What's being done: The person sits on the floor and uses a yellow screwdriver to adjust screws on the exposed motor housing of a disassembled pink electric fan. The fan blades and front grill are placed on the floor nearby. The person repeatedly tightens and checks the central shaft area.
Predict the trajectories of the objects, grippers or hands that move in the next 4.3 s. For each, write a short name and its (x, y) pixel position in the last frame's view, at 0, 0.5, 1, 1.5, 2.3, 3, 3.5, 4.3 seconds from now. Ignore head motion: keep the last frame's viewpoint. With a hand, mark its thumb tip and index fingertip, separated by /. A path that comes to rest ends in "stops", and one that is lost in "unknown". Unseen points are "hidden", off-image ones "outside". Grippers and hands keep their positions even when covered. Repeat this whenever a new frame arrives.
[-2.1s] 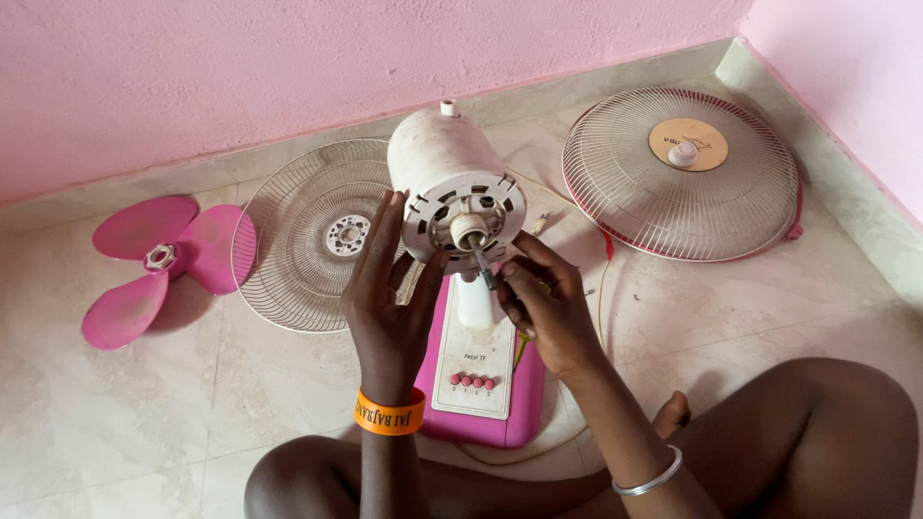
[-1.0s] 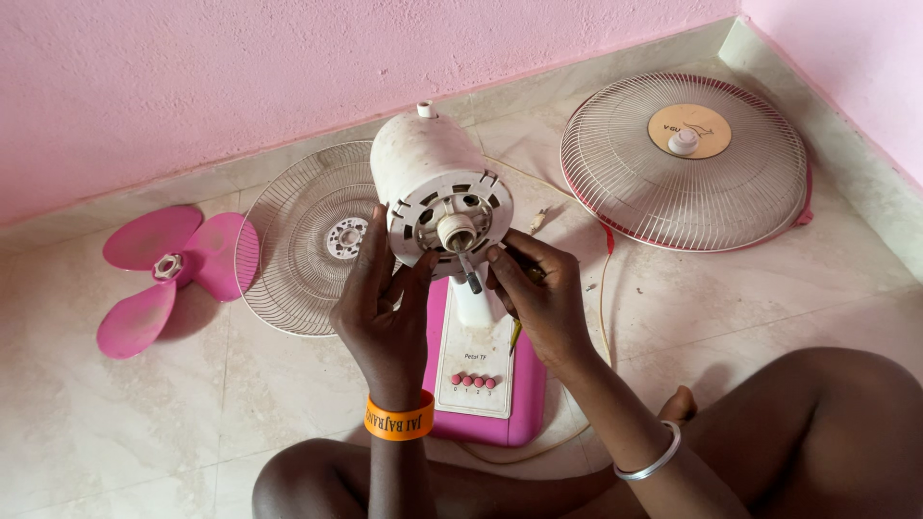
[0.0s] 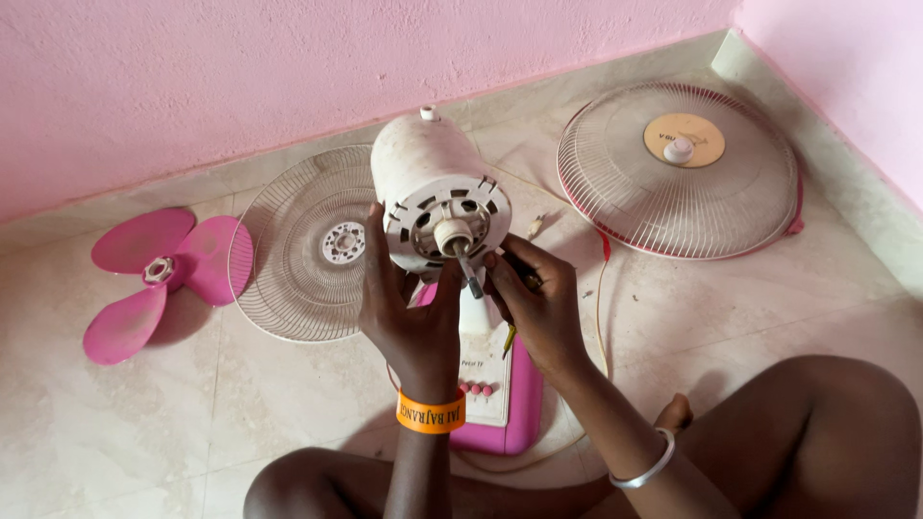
yellow screwdriver: (515, 323) (514, 326) (547, 312) (546, 321) (550, 263) (553, 257) (553, 249) (547, 289)
left hand: (455, 259)/(373, 208) (459, 258)/(373, 211) (456, 260)/(370, 211) (455, 254)/(371, 208) (457, 256)/(371, 207) (456, 258)/(369, 214) (456, 255)/(368, 212) (485, 238)/(368, 210)
right hand: (491, 264)/(479, 264) (491, 263)/(481, 262) (535, 251)/(533, 249) (533, 260)/(520, 243) (491, 242)/(493, 227) (495, 231)/(503, 224) (486, 227)/(499, 177) (490, 226)/(499, 194)

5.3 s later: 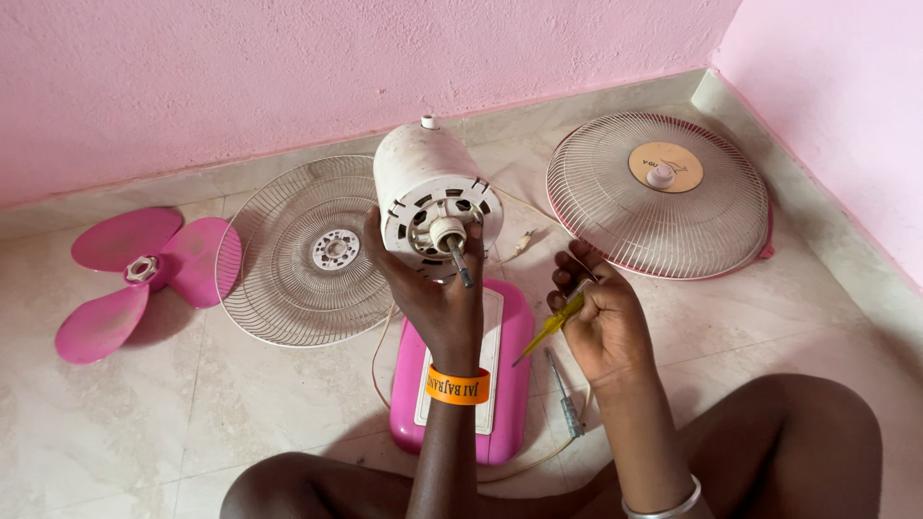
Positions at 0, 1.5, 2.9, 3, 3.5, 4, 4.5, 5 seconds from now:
yellow screwdriver: (555, 320) (530, 277) (511, 267) (515, 267) (536, 266) (544, 277) (539, 280) (531, 288)
left hand: (476, 229)/(370, 208) (477, 233)/(378, 214) (475, 244)/(383, 218) (473, 250)/(385, 221) (478, 267)/(394, 232) (482, 281)/(406, 242) (501, 288)/(531, 280) (506, 272)/(524, 257)
right hand: (578, 300)/(568, 242) (527, 304)/(554, 278) (508, 300)/(522, 282) (507, 296)/(530, 278) (534, 275)/(553, 260) (557, 302)/(568, 277) (550, 307)/(557, 283) (536, 314)/(544, 278)

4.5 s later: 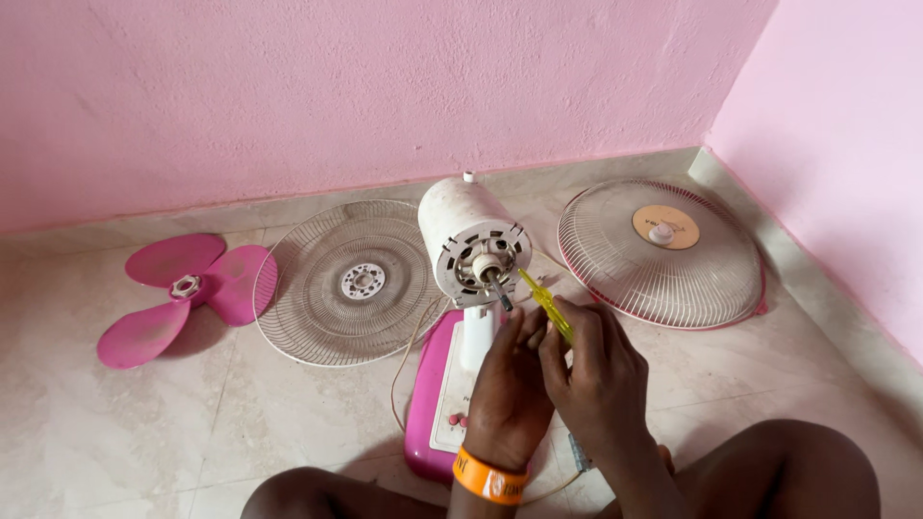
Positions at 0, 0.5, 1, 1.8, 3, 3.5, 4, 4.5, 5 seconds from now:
left hand: (511, 309)/(537, 304) (516, 295)/(532, 283) (510, 287)/(531, 283) (505, 296)/(526, 284) stops
right hand: (554, 326)/(561, 303) (542, 330)/(550, 297) (546, 342)/(557, 307) (531, 349)/(561, 302) (537, 344)/(566, 300) (553, 340)/(567, 309) (547, 343)/(569, 313) (557, 347)/(561, 318) (555, 344)/(571, 318)

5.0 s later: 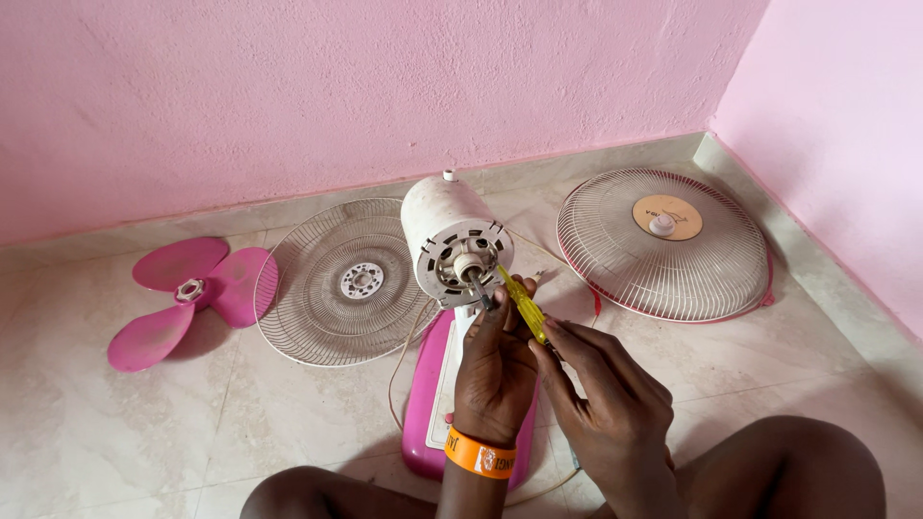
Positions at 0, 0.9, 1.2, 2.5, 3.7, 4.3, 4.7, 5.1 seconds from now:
left hand: (496, 296)/(516, 282) (501, 303)/(522, 290) (502, 304)/(522, 290) (501, 304)/(526, 285) (509, 303)/(529, 275) (508, 301)/(529, 283) (505, 289)/(524, 287) (513, 301)/(533, 272)
right hand: (540, 346)/(554, 320) (544, 362)/(533, 328) (552, 359)/(537, 326) (530, 344)/(561, 337) (551, 337)/(549, 309) (544, 330)/(552, 306) (539, 337)/(561, 314) (538, 335)/(563, 310)

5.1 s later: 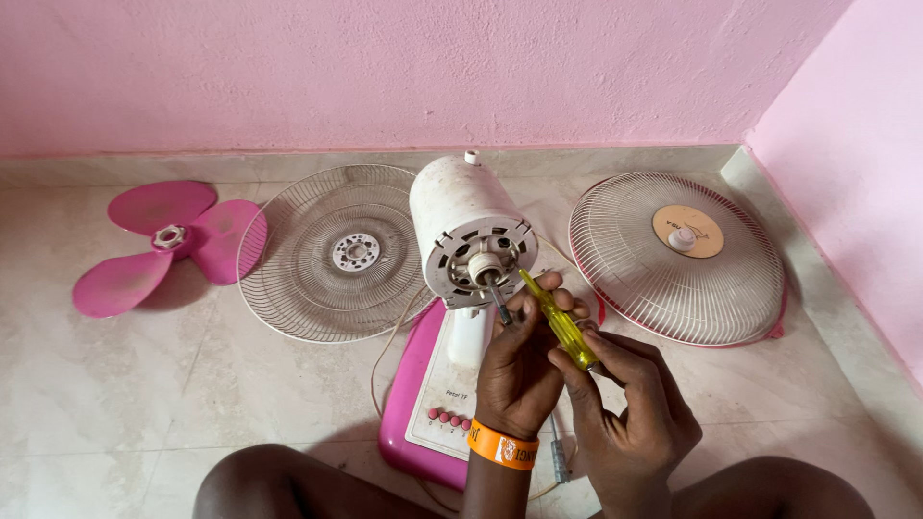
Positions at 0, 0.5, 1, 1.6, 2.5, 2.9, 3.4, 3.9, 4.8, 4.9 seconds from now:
yellow screwdriver: (558, 319) (556, 314) (556, 315) (541, 311) (543, 319) stops
left hand: (529, 306)/(554, 277) (527, 297)/(548, 279) (528, 305)/(550, 281) (512, 310)/(524, 293) (519, 313)/(542, 288) (519, 313)/(544, 284) (520, 310)/(543, 283) (519, 311)/(544, 284) (508, 316)/(551, 284) (517, 312)/(551, 281)
right hand: (555, 351)/(589, 330) (564, 351)/(586, 333) (564, 352)/(599, 336) (559, 375)/(560, 344) (558, 379)/(560, 350) (555, 377)/(561, 351) (555, 382)/(557, 354) (557, 373)/(559, 353) (551, 369)/(586, 354) (549, 368)/(587, 357)

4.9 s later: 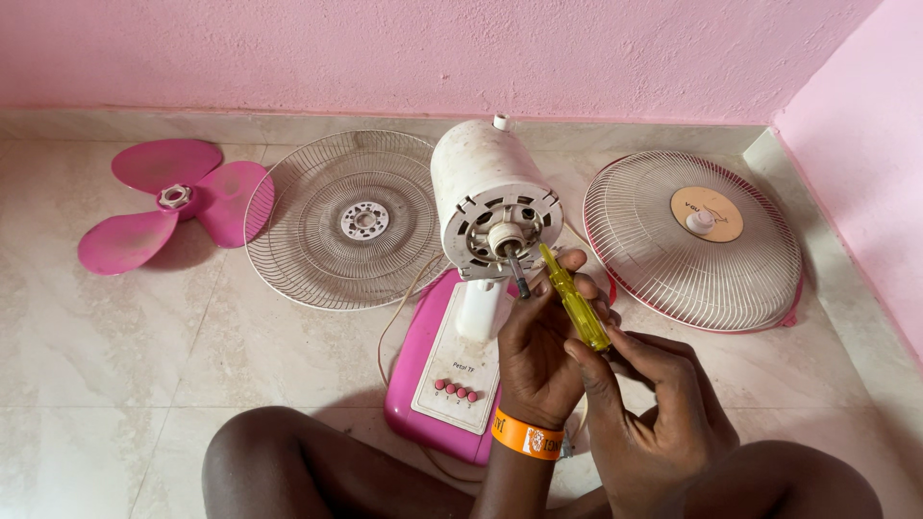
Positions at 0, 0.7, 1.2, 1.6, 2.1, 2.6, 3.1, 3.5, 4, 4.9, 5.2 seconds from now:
yellow screwdriver: (574, 300) (569, 297) (568, 303) (577, 307) (568, 316) (545, 334) (544, 337) (544, 333) (536, 334) (576, 358) (553, 367)
left hand: (542, 288)/(578, 257) (542, 288)/(571, 266) (542, 286)/(569, 277) (548, 288)/(577, 274) (567, 295)/(594, 304) (538, 332)/(545, 354) (554, 340)/(545, 352) (554, 337)/(548, 350) (548, 340)/(548, 349) (589, 361)/(577, 364) (576, 370)/(575, 376)
right hand: (575, 344)/(616, 334) (582, 341)/(599, 318) (569, 349)/(601, 328) (576, 353)/(614, 323) (681, 301)/(686, 285) (565, 321)/(564, 316) (566, 326)/(562, 323) (561, 332)/(562, 331) (555, 332)/(555, 327) (578, 348)/(571, 334) (577, 361)/(580, 353)

